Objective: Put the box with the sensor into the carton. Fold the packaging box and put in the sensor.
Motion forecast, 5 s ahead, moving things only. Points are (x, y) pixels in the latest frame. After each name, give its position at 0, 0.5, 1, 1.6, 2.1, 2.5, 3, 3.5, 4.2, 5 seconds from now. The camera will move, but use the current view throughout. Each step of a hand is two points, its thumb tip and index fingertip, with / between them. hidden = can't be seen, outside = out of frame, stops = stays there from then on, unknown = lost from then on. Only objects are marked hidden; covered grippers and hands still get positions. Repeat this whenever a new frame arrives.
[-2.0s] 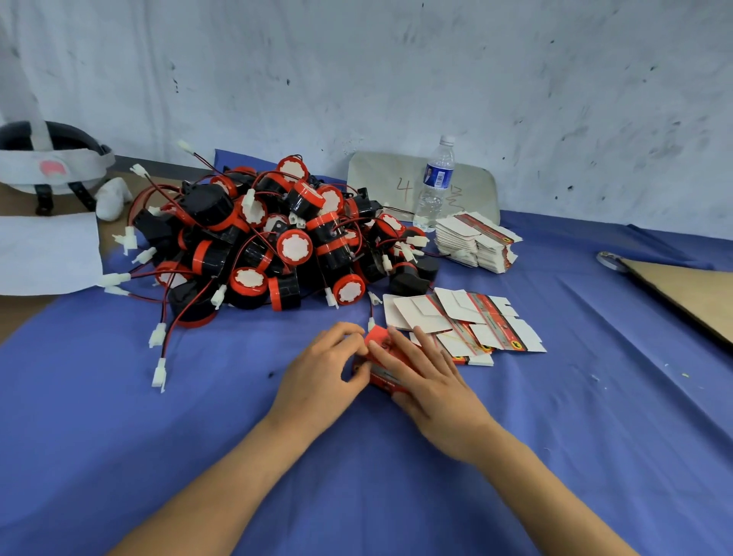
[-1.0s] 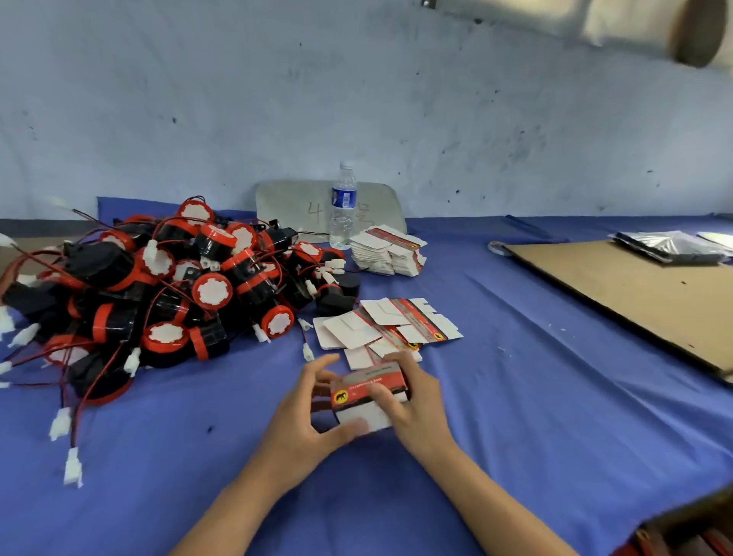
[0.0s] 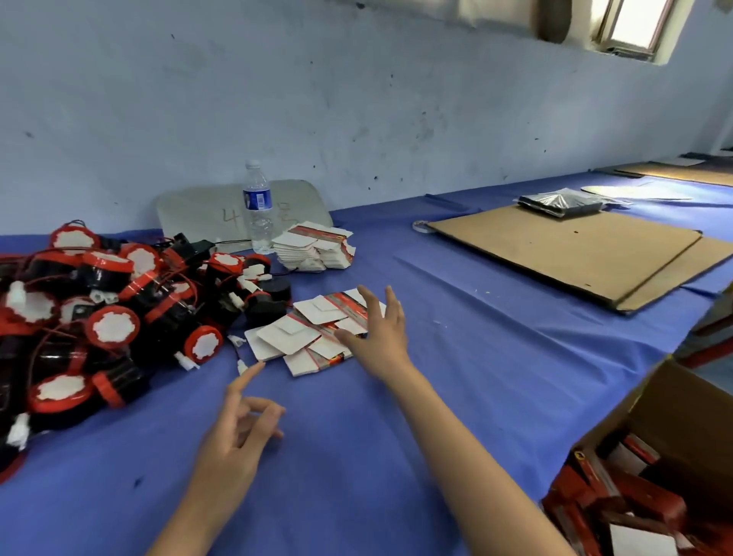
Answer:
red and white packaging box: (341, 310) (336, 308) (335, 313) (333, 317) (233, 338) (205, 359) (201, 365) (249, 382) (182, 380) (232, 356)
left hand: (276, 410)/(267, 365) (267, 402)/(269, 368) (245, 397)/(268, 373) (240, 396)/(268, 373) (234, 383)/(148, 342) (232, 379)/(137, 348) (240, 381)/(150, 340) (279, 399)/(231, 335) (144, 380)/(188, 363) (184, 361)/(203, 350)
right hand: (335, 329)/(357, 288) (343, 332)/(344, 317) (359, 326)/(353, 320) (358, 336)/(347, 318) (301, 318)/(285, 308) (231, 369)/(235, 335) (217, 375)/(230, 314) (262, 344)/(239, 351) (251, 395)/(214, 326) (216, 390)/(268, 276)

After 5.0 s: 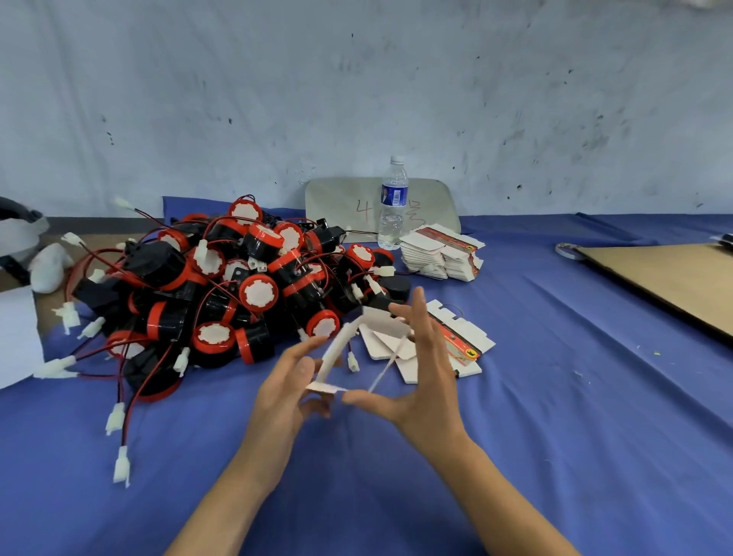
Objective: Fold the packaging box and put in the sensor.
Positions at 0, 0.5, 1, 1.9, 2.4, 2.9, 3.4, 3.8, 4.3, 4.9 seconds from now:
red and white packaging box: (359, 355) (345, 381) (345, 393) (346, 397) (353, 404) (360, 387) (362, 386) (362, 391) (364, 369) (355, 387)
left hand: (317, 349)/(330, 338) (339, 385)/(305, 317) (327, 369)/(325, 343) (335, 376)/(346, 371) (377, 416)/(324, 336) (402, 431)/(316, 320) (386, 419)/(325, 320) (393, 439)/(329, 322) (271, 376)/(270, 327) (246, 352)/(234, 332)
right hand: (340, 387)/(411, 283) (391, 337)/(416, 285) (372, 352)/(372, 300) (385, 345)/(367, 329) (348, 378)/(353, 358) (362, 384)/(351, 324) (370, 378)/(349, 331) (372, 392)/(353, 319) (361, 396)/(328, 339) (390, 357)/(380, 314)

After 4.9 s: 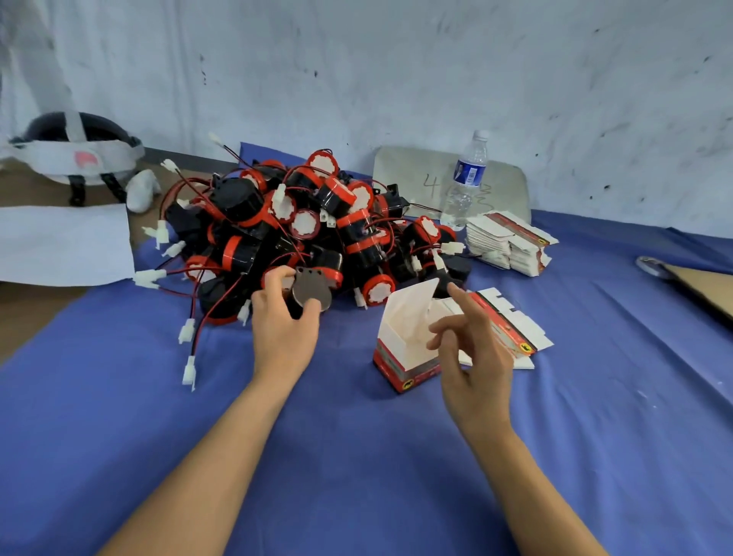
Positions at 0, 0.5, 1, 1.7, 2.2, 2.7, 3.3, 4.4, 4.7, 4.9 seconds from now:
red and white packaging box: (410, 350) (410, 350) (410, 350) (407, 339) (407, 340) (408, 344) (411, 342) (421, 344) (421, 343) (419, 334)
black and red wired sensor: (309, 291) (404, 362) (385, 317) (404, 342) (390, 338) (393, 339) (398, 341) (409, 342) (412, 343) (411, 334)
left hand: (307, 297)/(300, 275) (379, 334)/(423, 318) (364, 305)/(402, 313) (418, 369)/(381, 285) (380, 362)/(404, 323) (394, 359)/(404, 331) (398, 361)/(406, 327) (403, 368)/(418, 332) (400, 367)/(419, 327) (399, 361)/(427, 304)
right hand: (451, 329)/(449, 284) (439, 326)/(482, 271) (376, 352)/(410, 297) (405, 349)/(403, 328) (436, 347)/(408, 333) (463, 311)/(475, 289) (430, 330)/(436, 343) (445, 357)/(432, 348) (442, 335)/(437, 329) (427, 334)/(419, 305)

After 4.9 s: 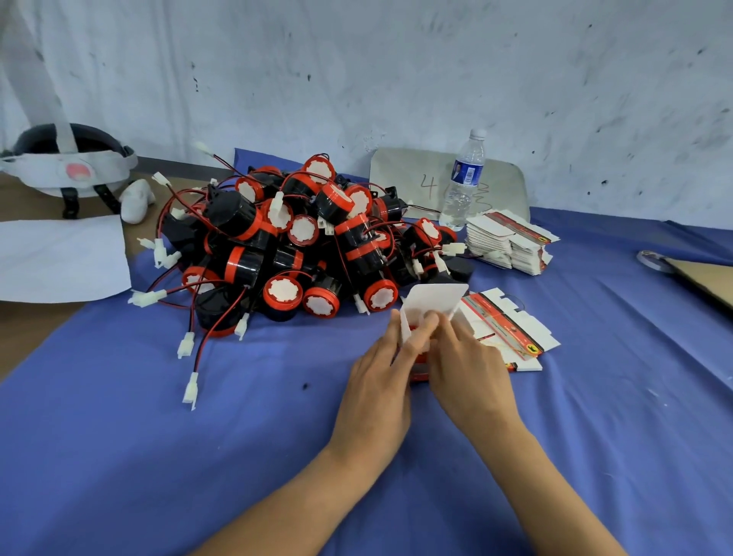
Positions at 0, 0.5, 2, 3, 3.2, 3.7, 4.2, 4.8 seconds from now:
red and white packaging box: (426, 340) (426, 348) (426, 366) (414, 362) (412, 362) (411, 360) (432, 390) (443, 392)
left hand: (406, 369)/(433, 310) (407, 367)/(419, 333) (427, 379)/(429, 372) (378, 348)/(390, 344) (372, 353)/(388, 350) (388, 370)/(398, 335) (459, 428)/(437, 363) (465, 431)/(441, 370)
right hand: (433, 340)/(424, 310) (451, 334)/(434, 315) (435, 359)/(413, 326) (401, 364)/(394, 339) (403, 368)/(391, 338) (409, 377)/(407, 332) (462, 342)/(447, 371) (436, 372)/(448, 366)

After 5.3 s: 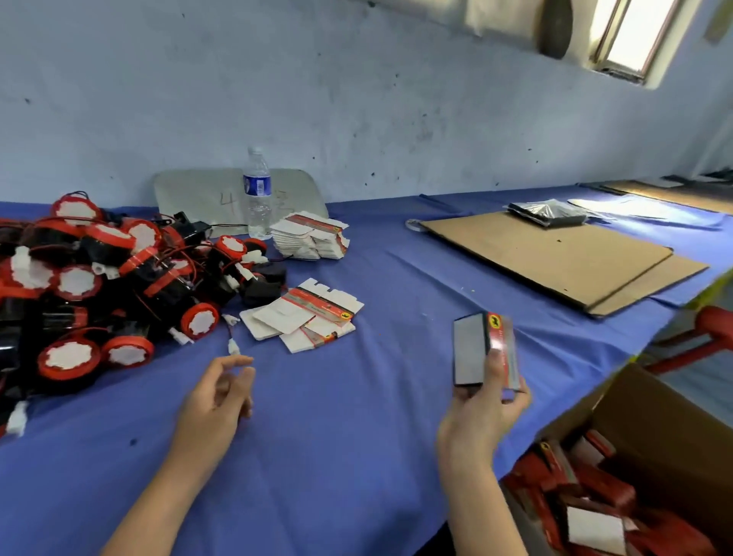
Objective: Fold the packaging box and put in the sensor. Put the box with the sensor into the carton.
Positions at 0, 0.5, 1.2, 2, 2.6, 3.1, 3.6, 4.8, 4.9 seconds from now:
red and white packaging box: (313, 307) (313, 307) (306, 311) (333, 269) (276, 308) (255, 331) (244, 318) (226, 357) (221, 361)
left hand: (252, 368)/(257, 365) (256, 373)/(273, 380) (262, 374)/(276, 381) (258, 377)/(276, 386) (242, 362)/(190, 313) (223, 374)/(200, 330) (231, 362)/(192, 313) (223, 351)/(220, 318) (211, 347)/(222, 328)
right hand: (494, 350)/(506, 362) (440, 319)/(464, 305) (336, 305)/(346, 289) (373, 281)/(378, 276) (316, 296)/(313, 288) (298, 304)/(288, 299) (259, 303)/(288, 266) (215, 337)/(215, 299) (213, 340)/(210, 304)

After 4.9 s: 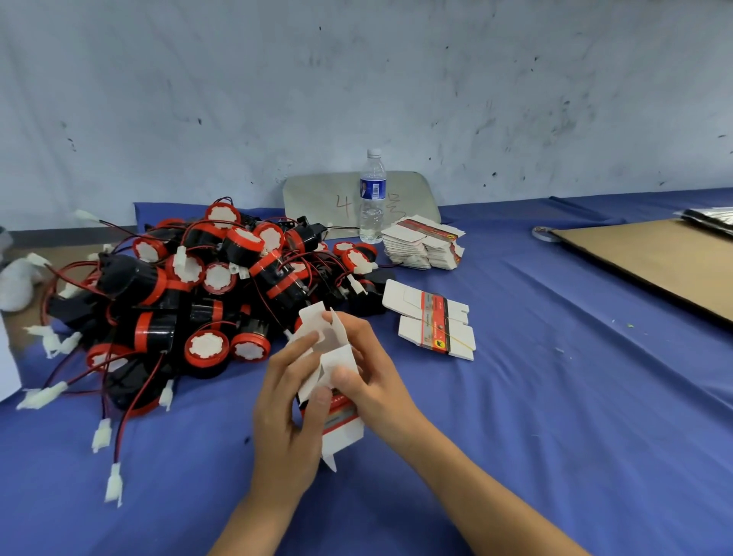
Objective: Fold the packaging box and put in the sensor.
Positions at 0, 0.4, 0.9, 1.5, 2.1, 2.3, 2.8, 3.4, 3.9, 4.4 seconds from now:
red and white packaging box: (329, 386) (325, 391) (326, 401) (323, 372) (329, 372) (327, 371) (341, 371) (351, 360) (335, 388) (336, 391)
black and red wired sensor: (207, 353) (207, 353) (207, 353) (207, 353) (207, 353) (207, 353) (207, 353) (208, 350) (227, 354) (239, 343)
left hand: (320, 370)/(332, 346) (316, 372)/(333, 360) (310, 377)/(319, 337) (362, 404)/(296, 319) (364, 402)/(301, 323) (364, 404)/(301, 327) (374, 411)/(303, 318) (227, 390)/(231, 346) (251, 381)/(234, 345) (256, 348)/(213, 303)
right hand: (322, 359)/(322, 317) (329, 366)/(316, 329) (331, 341)/(309, 324) (328, 357)/(320, 322) (329, 357)/(320, 324) (328, 354)/(322, 318) (349, 381)/(323, 308) (327, 402)/(287, 343) (315, 379)/(291, 328) (340, 346)/(342, 295)

